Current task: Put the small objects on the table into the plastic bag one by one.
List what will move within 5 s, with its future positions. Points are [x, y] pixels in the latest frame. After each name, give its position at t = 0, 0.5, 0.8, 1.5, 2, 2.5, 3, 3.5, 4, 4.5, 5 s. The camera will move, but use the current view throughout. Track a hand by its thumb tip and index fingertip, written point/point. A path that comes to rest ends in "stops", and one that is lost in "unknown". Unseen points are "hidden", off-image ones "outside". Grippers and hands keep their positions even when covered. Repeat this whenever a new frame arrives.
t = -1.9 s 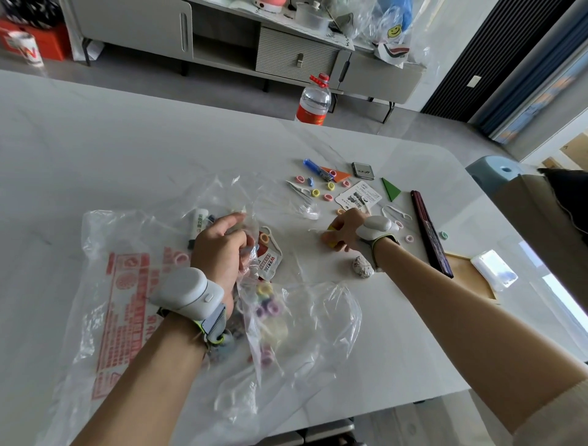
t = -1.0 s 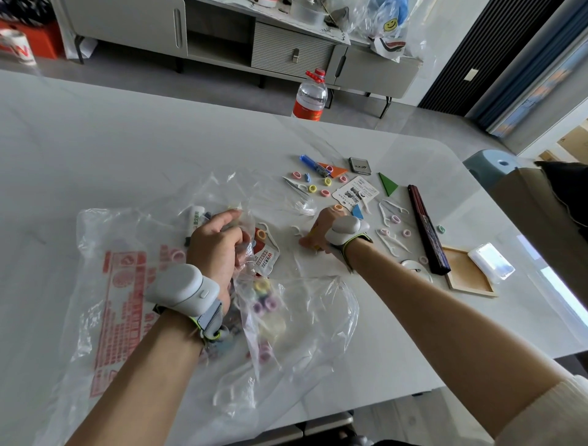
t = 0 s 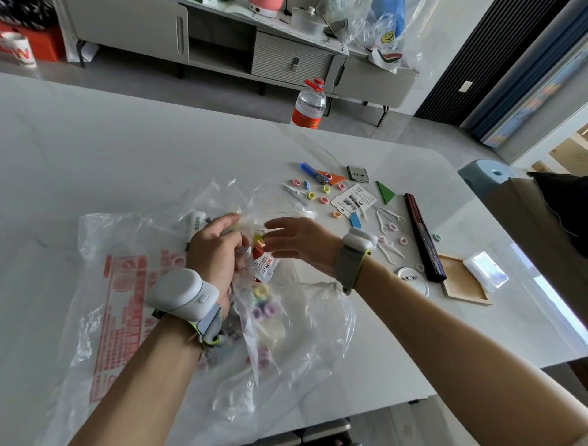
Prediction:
metal nail clipper: [296, 196] [296, 196] [296, 196] [296, 196] [296, 196] [296, 196] [296, 196] [296, 196] [296, 196] [302, 262] hidden
right hand: [276, 246]/[272, 233] [335, 214]/[331, 205] [321, 202]/[322, 196] [308, 203]/[317, 199] [319, 228]/[321, 231] [291, 244]/[282, 236] [296, 193]/[300, 190] [322, 216]/[325, 213] [319, 228]/[334, 225] [310, 265]/[314, 271] [269, 242]/[259, 234]

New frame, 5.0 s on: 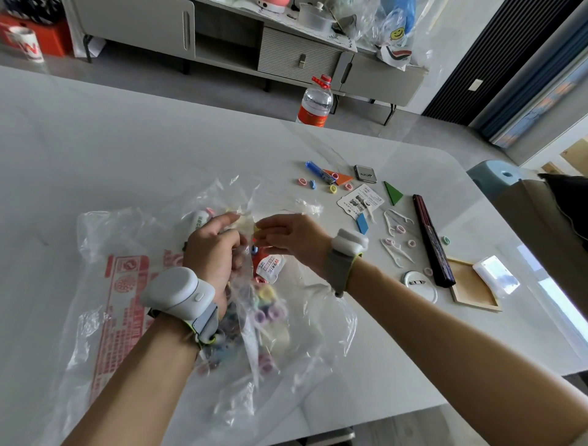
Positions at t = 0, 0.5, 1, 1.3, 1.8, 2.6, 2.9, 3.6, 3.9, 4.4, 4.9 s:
clear plastic bag: [204, 309] [209, 310] [206, 309] [207, 309] [212, 301] [208, 308] [205, 308] [209, 312] [206, 309] [264, 294] [303, 304]
crumpled paper ball: [363, 273] [360, 274] hidden hidden hidden hidden hidden hidden [260, 240] stops
left hand: [236, 240]/[244, 211] [238, 245]/[249, 214] [237, 243]/[247, 214] [234, 241]/[243, 213] [237, 239]/[247, 214] [241, 241]/[251, 215] [241, 240]/[252, 214] [242, 244]/[254, 216] [256, 247]/[266, 217] [301, 256]/[308, 225] [330, 257]/[330, 221]
right hand: [274, 244]/[264, 234] [344, 281]/[362, 272] [275, 243]/[270, 229] [338, 224]/[327, 227] [297, 177]/[310, 171] [321, 229]/[319, 229] [329, 249]/[321, 250] [300, 261]/[300, 251] [294, 266]/[300, 250] [342, 257]/[323, 251] [422, 278]/[422, 259]

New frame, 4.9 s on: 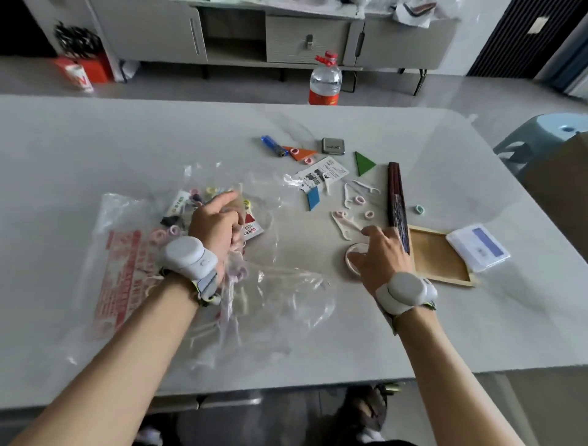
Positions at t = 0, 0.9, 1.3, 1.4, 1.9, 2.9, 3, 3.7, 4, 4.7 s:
clear plastic bag: [202, 271] [189, 274] stops
round pin badge: [359, 259] [350, 279] [289, 234] [254, 251] [195, 330] stops
white floss pick: [340, 226] [340, 226] [340, 226] [340, 226] [332, 227] [317, 230] [314, 232] hidden hidden hidden
left hand: [231, 226]/[238, 190] [236, 235]/[248, 203] [231, 231]/[243, 197] [231, 229]/[242, 194] [221, 225]/[230, 192] [226, 225]/[235, 192] [227, 226]/[236, 191] [226, 226]/[236, 194] [226, 226]/[237, 194] [222, 223]/[229, 189]
right hand: [355, 247]/[362, 227] [340, 282]/[355, 259] [293, 231]/[291, 228] [261, 244]/[259, 238] [303, 225]/[306, 213] [326, 238]/[331, 228] [325, 240]/[331, 230] [336, 215]/[338, 203] [345, 221]/[346, 216] [292, 217]/[291, 222]

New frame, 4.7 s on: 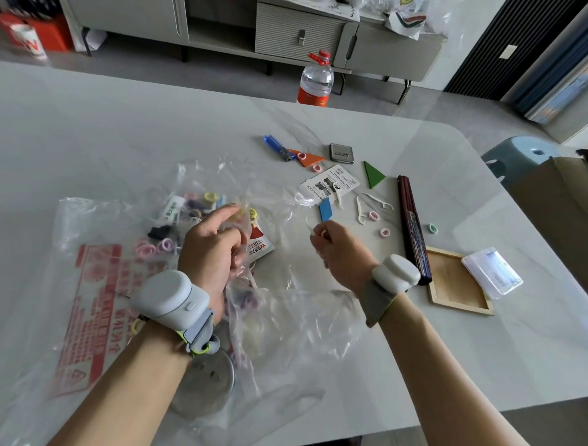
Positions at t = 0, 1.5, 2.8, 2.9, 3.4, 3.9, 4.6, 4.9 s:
blue tangram piece: [325, 210] hidden [333, 261] [332, 261] [328, 263] [285, 243] hidden hidden
left hand: [234, 243]/[244, 203] [227, 245]/[237, 206] [235, 245]/[245, 207] [235, 246]/[244, 207] [235, 245]/[244, 208] [230, 243]/[243, 206] [237, 243]/[251, 208] [244, 244]/[257, 211]
right hand: [309, 236]/[309, 242] [331, 253]/[335, 243] [321, 273]/[339, 263] [320, 274]/[338, 264] [333, 265]/[335, 264] [269, 248]/[266, 249] [406, 259]/[393, 250] [400, 256]/[395, 256]

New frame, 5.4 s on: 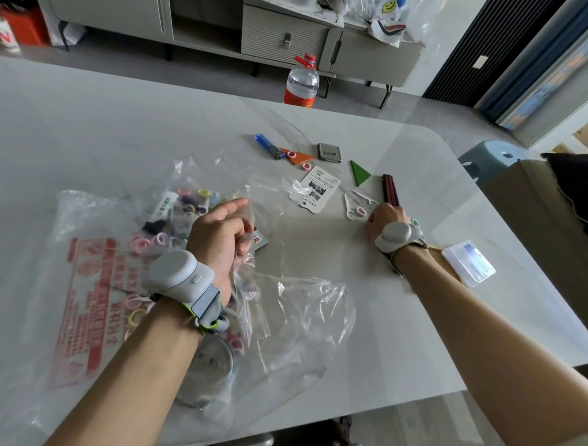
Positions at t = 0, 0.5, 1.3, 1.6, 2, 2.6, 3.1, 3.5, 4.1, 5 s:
white floss pick: [365, 198] [365, 198] [365, 198] [365, 198] [365, 198] [365, 198] [361, 188] [345, 225] hidden hidden
small pink hair tie: [361, 211] [361, 211] [299, 250] hidden hidden hidden hidden hidden hidden hidden
left hand: [239, 235]/[250, 202] [237, 234]/[247, 201] [233, 233]/[243, 200] [230, 237]/[245, 202] [230, 226]/[245, 206] [241, 219]/[250, 202] [245, 220]/[253, 203] [246, 224]/[252, 204] [238, 223]/[244, 204] [227, 227]/[241, 213]
right hand: [375, 224]/[373, 223] [370, 206]/[373, 197] [296, 252]/[293, 255] [243, 280]/[241, 277] [299, 237]/[300, 225] [343, 217]/[349, 216] [357, 201]/[361, 199] [357, 228]/[355, 225] [337, 234]/[337, 234] [298, 192]/[327, 172]

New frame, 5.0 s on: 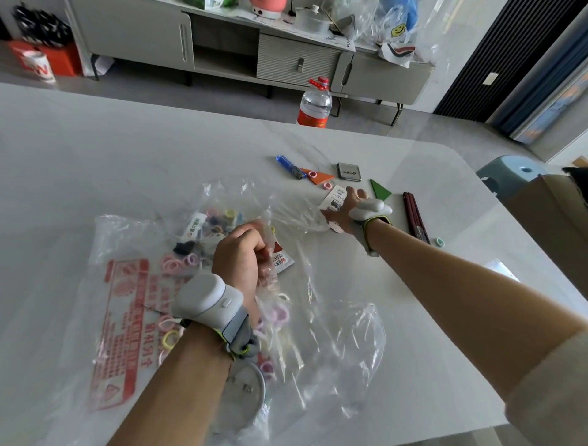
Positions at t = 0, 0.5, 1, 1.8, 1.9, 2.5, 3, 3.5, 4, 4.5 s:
clear plastic bag: [224, 316] [223, 322] [229, 320] [227, 318] [226, 318] [230, 303] [228, 311] [228, 316] stops
white printed paper tag: [334, 202] [351, 261] [349, 263] hidden hidden hidden hidden hidden hidden hidden
orange triangle piece: [319, 177] [319, 177] [319, 177] [319, 177] [319, 177] [312, 176] [329, 202] [345, 236] [346, 240] hidden
left hand: [259, 248]/[272, 235] [257, 246]/[271, 229] [261, 253]/[277, 228] [261, 263]/[273, 222] [260, 264]/[271, 222] [252, 262]/[260, 227] [255, 260]/[261, 221] [258, 259]/[260, 223] [262, 263]/[264, 226] [253, 262]/[263, 222]
right hand: [321, 211]/[349, 191] [338, 267]/[374, 235] [377, 239]/[372, 235] [309, 255]/[298, 254] [329, 255]/[318, 251] [314, 184]/[307, 168] [330, 226]/[328, 209] [356, 271]/[337, 249] [343, 263]/[342, 262] [328, 245]/[320, 234]

